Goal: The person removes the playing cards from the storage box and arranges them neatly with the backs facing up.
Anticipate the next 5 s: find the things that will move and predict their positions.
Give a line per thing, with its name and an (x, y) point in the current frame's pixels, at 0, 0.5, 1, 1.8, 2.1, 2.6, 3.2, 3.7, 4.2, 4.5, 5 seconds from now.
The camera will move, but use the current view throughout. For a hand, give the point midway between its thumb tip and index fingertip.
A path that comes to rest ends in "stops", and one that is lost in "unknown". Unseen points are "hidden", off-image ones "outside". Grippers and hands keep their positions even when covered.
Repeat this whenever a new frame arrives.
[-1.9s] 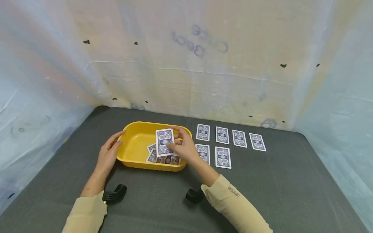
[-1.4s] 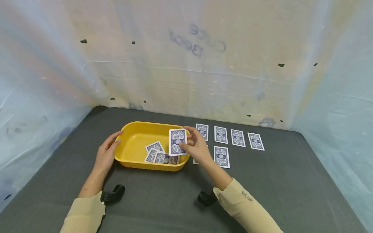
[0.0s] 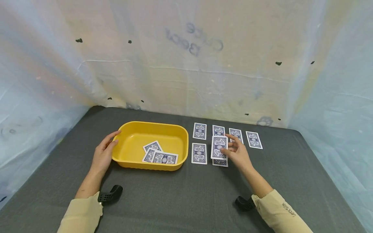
blue-backed playing card: (219, 148) (232, 152) (238, 157) (239, 159) stops
right hand: (221, 142) (234, 147) (240, 152) (242, 155) (243, 156) (244, 157) (241, 153) (229, 147) (217, 144) (208, 143) (193, 141)

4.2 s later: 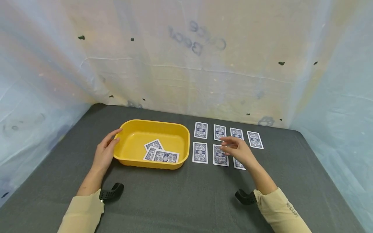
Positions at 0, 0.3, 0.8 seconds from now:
right hand: (218, 144) (210, 142) (195, 140)

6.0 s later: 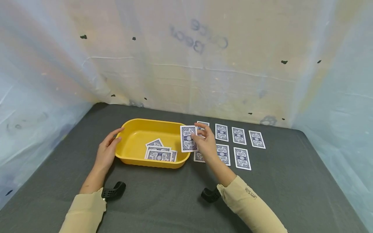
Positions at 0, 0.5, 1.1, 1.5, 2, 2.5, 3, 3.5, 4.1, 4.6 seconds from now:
blue-backed playing card: (189, 138) (201, 141) (216, 145) (224, 148) (233, 151) (242, 155) (254, 159) (262, 161) stops
right hand: (190, 129) (203, 132) (217, 137) (226, 141) (235, 144) (244, 148) (254, 152) (263, 155) stops

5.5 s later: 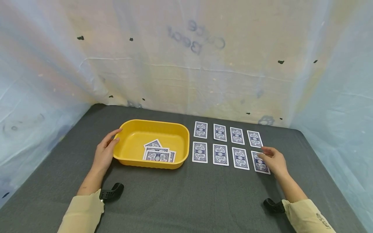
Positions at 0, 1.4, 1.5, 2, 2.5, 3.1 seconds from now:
right hand: (259, 152) (233, 147) (230, 147) (218, 145) (202, 138) (182, 134)

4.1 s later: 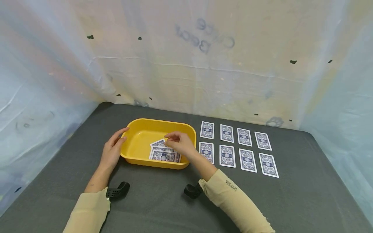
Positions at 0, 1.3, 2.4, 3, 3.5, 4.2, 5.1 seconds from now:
blue-backed playing card: (164, 157) (163, 157) (161, 151) (163, 145) (164, 142) (171, 140) (194, 149)
right hand: (162, 141) (162, 155) (165, 148) (166, 141) (167, 136) (175, 136) (199, 145)

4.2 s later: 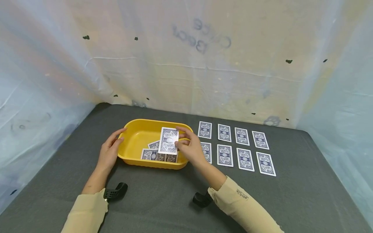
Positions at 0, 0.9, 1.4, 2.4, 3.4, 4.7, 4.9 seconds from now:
blue-backed playing card: (168, 140) (192, 149) (198, 158) (202, 181) stops
right hand: (173, 136) (196, 145) (201, 153) (205, 174) (205, 177) (201, 164) (199, 160)

